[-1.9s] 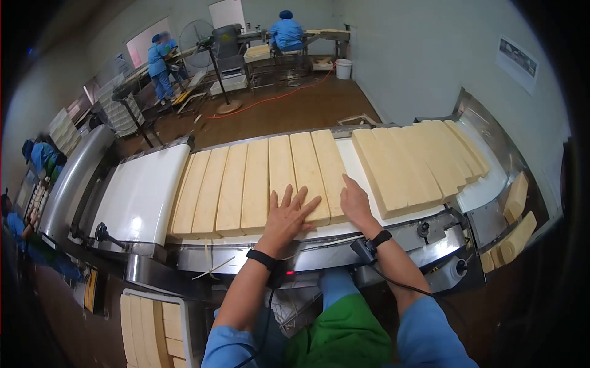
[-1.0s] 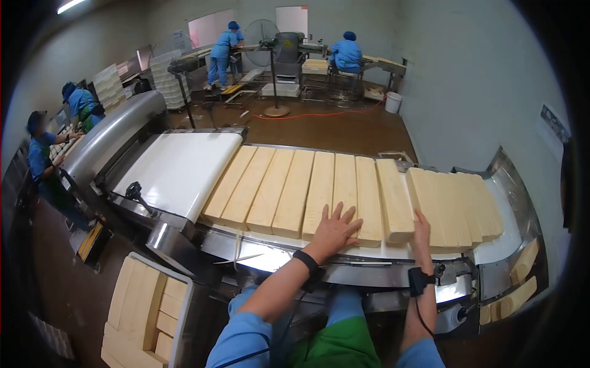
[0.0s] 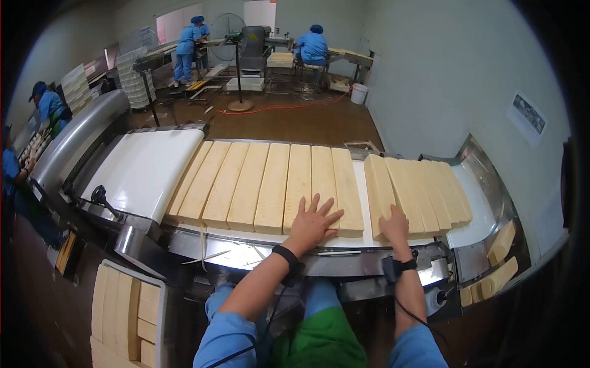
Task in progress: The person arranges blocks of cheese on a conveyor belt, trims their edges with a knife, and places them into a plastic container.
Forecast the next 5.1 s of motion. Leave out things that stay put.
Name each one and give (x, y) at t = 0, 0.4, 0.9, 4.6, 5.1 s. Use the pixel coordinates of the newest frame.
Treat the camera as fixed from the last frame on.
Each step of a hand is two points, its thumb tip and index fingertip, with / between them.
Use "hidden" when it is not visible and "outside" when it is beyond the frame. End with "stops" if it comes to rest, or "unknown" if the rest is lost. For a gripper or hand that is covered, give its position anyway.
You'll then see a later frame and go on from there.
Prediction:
pale yellow cheese block: (380, 193) (363, 188) (362, 192) hidden hidden
pale yellow cheese block: (405, 195) (405, 195) (391, 195) hidden hidden
right hand: (384, 217)/(394, 202) (371, 205)/(377, 195) (386, 226)/(402, 210) unknown

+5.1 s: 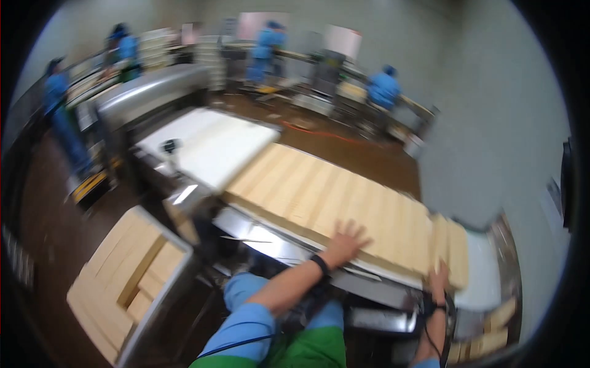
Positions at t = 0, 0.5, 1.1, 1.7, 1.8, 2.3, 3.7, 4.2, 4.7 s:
pale yellow cheese block: (439, 247) (426, 243) (414, 237) stops
pale yellow cheese block: (454, 252) (454, 252) (444, 247) (436, 246) (436, 246) (423, 240) stops
left hand: (357, 256)/(371, 238) (368, 256)/(383, 243) (364, 255)/(380, 242) (362, 253)/(379, 240) (363, 253)/(381, 241) (359, 250)/(378, 241) (334, 349)/(337, 337) unknown
right hand: (433, 270)/(441, 260) (432, 259)/(437, 251) (445, 266)/(448, 262) (436, 259)/(441, 252) (440, 260)/(446, 252) (454, 269)/(457, 263) (394, 247)/(403, 235) unknown

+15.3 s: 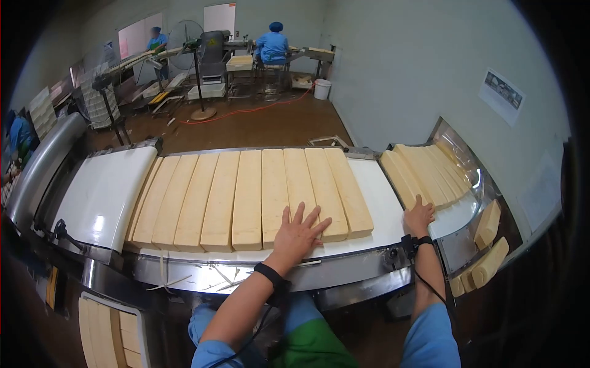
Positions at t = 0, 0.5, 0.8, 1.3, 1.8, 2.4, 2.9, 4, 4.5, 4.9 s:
pale yellow cheese block: (401, 179) (387, 192) (360, 194) (339, 189) stops
pale yellow cheese block: (418, 176) (418, 176) (418, 176) (414, 180) (415, 185) (410, 366) (253, 335) (181, 329) (176, 329) (168, 333)
small dark-bladed knife: (305, 264) (305, 264) (305, 264) (305, 264) (305, 264) (305, 264) (305, 264) (222, 215) (206, 224) (203, 255)
left hand: (322, 243)/(331, 219) (316, 241)/(326, 219) (314, 240)/(325, 219) (311, 243)/(323, 220) (320, 248)/(327, 222) (310, 265)/(329, 241) (203, 268)/(253, 258) (193, 285)/(213, 275) (189, 286)/(213, 277) (185, 287)/(206, 274)
right hand: (408, 212)/(419, 197) (394, 211)/(396, 201) (376, 207)/(375, 197) (404, 203)/(416, 192) (409, 210)/(415, 192) (361, 327)/(367, 304) (336, 286)/(337, 270) (232, 225)/(240, 229) (214, 235)/(226, 240) (213, 266)/(224, 267)

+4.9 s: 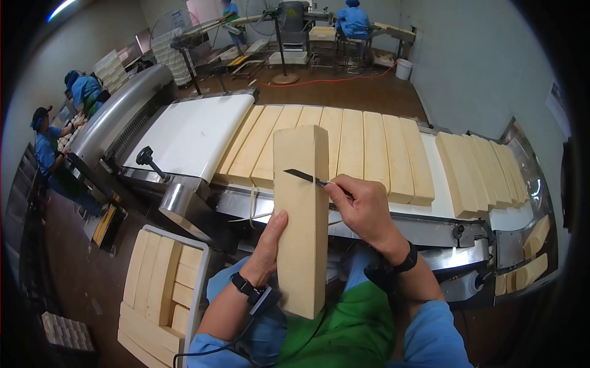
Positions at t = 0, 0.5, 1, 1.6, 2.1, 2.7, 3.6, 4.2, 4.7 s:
pale yellow cheese block: (301, 222) (286, 207) (276, 200) (281, 201) (312, 219) (311, 217) (306, 208) (294, 198) (279, 194)
small dark-bladed knife: (313, 179) (305, 239) (316, 274) (352, 268) (326, 141) (323, 143) (316, 202) (316, 256) (343, 284)
left hand: (285, 211)/(303, 205) (263, 194)/(291, 192) (251, 184)/(274, 179) (239, 185)/(265, 174) (291, 203)/(313, 198) (294, 204)/(303, 187) (287, 198)/(302, 189) (270, 181)/(300, 181) (252, 174)/(278, 168)
right hand: (327, 187)/(333, 192) (316, 243)/(322, 239) (323, 278)/(331, 274) (356, 270)/(366, 268) (338, 151)/(348, 159) (333, 152)/(342, 160) (330, 210)/(337, 210) (327, 260)/(336, 258) (344, 286)/(352, 281)

